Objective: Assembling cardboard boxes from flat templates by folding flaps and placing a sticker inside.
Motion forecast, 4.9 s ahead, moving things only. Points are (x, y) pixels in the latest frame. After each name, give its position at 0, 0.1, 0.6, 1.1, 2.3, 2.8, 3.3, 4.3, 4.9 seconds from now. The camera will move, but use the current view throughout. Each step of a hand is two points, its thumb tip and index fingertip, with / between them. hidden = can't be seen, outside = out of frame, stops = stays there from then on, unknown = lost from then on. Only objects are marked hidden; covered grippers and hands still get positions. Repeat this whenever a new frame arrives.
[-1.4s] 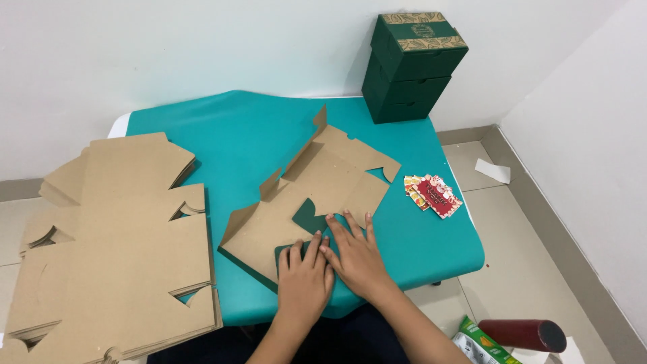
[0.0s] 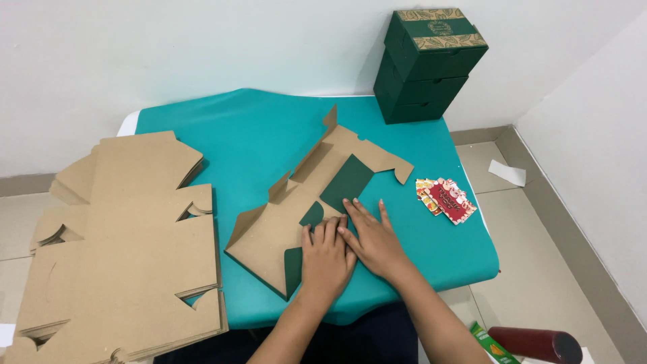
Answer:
green and brown cardboard box template: (308, 202) (310, 201) (311, 201) (310, 199) (305, 196) (313, 182) (313, 174) (297, 154) (298, 152)
left hand: (349, 245)/(345, 219) (348, 247)/(346, 218) (347, 247)/(345, 217) (350, 244)/(345, 215) (333, 244)/(344, 221) (328, 232)/(324, 210) (324, 214)/(323, 178) (322, 175)/(323, 168) (320, 173)/(321, 168)
right hand: (337, 227)/(341, 203) (338, 225)/(343, 201) (350, 192)/(357, 173) (390, 167)/(402, 149) (369, 157)/(369, 140) (414, 172)/(411, 171) (390, 185)/(384, 162) (351, 172)/(348, 170) (352, 165)/(353, 161)

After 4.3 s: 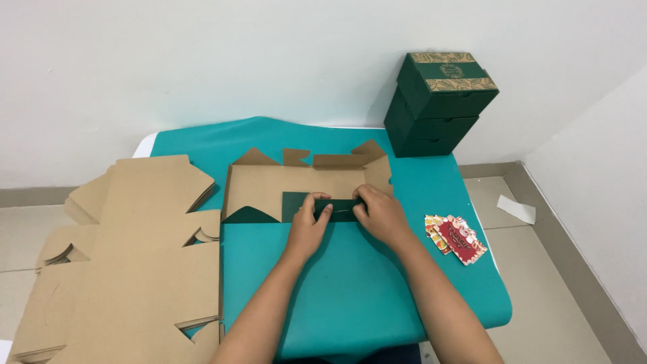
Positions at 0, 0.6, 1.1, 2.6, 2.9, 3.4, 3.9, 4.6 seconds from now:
green and brown cardboard box template: (306, 185) (307, 183) (309, 183) (304, 180) (304, 178) (305, 175) (306, 170) (316, 163)
left hand: (330, 208)/(331, 201) (328, 205)/(329, 200) (326, 205)/(327, 200) (311, 204)/(308, 197) (316, 202)/(317, 197) (327, 200)/(331, 198) (334, 200)/(339, 195) (320, 197)/(306, 177)
right hand: (359, 205)/(356, 203) (360, 199)/(361, 194) (375, 186)/(374, 195) (357, 199)/(352, 196) (356, 200)/(350, 198) (355, 202)/(349, 199) (350, 204)/(346, 203) (384, 186)/(370, 188)

